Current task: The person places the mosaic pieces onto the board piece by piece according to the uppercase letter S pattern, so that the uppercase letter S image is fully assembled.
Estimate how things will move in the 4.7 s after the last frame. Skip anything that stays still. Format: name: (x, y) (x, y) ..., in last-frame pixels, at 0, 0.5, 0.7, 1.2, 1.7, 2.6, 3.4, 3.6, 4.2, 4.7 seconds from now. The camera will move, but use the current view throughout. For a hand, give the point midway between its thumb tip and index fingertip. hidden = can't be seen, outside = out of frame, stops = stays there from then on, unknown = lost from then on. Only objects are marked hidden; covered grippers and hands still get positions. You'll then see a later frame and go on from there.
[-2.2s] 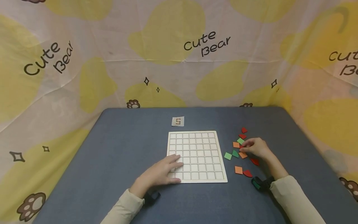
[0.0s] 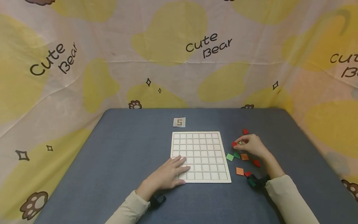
red quarter-circle mosaic piece: (234, 145) (226, 143) (223, 141) (215, 140) (210, 139) (203, 140) stops
right hand: (233, 146) (225, 144) (222, 143) (214, 142) (209, 141) (201, 141) (200, 142) (202, 141) (210, 144) (220, 145)

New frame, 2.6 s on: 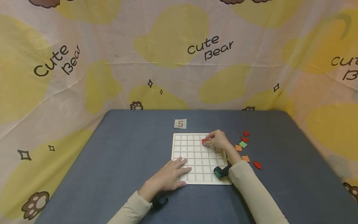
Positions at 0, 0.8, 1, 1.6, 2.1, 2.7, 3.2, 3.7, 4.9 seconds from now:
orange square mosaic piece: (238, 148) (238, 148) (238, 148) (238, 148) (238, 148) (238, 148) (239, 147) (238, 149) (222, 147)
right hand: (202, 142) (201, 143) (203, 143) (211, 145) (221, 147) (234, 146) (238, 148) (238, 150) (222, 149)

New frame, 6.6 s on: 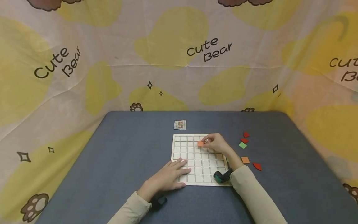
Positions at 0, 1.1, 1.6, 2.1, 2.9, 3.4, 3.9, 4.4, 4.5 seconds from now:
right hand: (200, 145) (196, 145) (197, 145) (197, 144) (204, 142) (215, 137) (226, 136) (236, 135) (238, 135)

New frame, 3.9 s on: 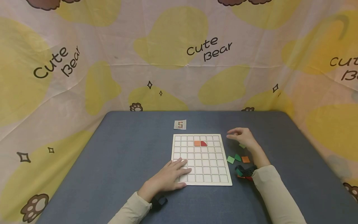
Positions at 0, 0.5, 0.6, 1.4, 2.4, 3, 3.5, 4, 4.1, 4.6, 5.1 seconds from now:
red quarter-circle mosaic piece: (246, 134) (246, 134) (246, 134) (246, 134) (246, 135) (245, 134) (243, 132) (237, 131) (236, 131) (230, 131) (223, 133)
right hand: (226, 135) (236, 134) (239, 134) (245, 133) (246, 135) (245, 135) (242, 134) (238, 133) (237, 133) (231, 132) (223, 134)

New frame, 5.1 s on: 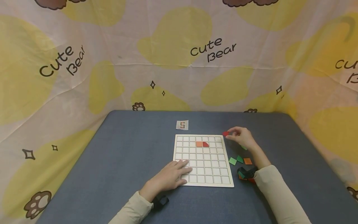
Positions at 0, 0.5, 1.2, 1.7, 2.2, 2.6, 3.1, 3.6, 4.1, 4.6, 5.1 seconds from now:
red quarter-circle mosaic piece: (226, 134) (219, 135) (212, 137) (206, 139) (201, 140) (197, 142) (194, 143) stops
right hand: (226, 135) (219, 136) (211, 139) (206, 140) (200, 141) (196, 142) (194, 144) (193, 144) (192, 144) (192, 144) (196, 145)

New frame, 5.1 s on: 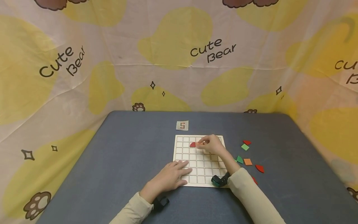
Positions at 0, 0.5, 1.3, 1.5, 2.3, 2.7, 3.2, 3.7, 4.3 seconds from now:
right hand: (196, 146) (202, 148) (214, 153) (217, 155) (229, 161) (232, 164) (232, 164) (233, 165) (231, 161)

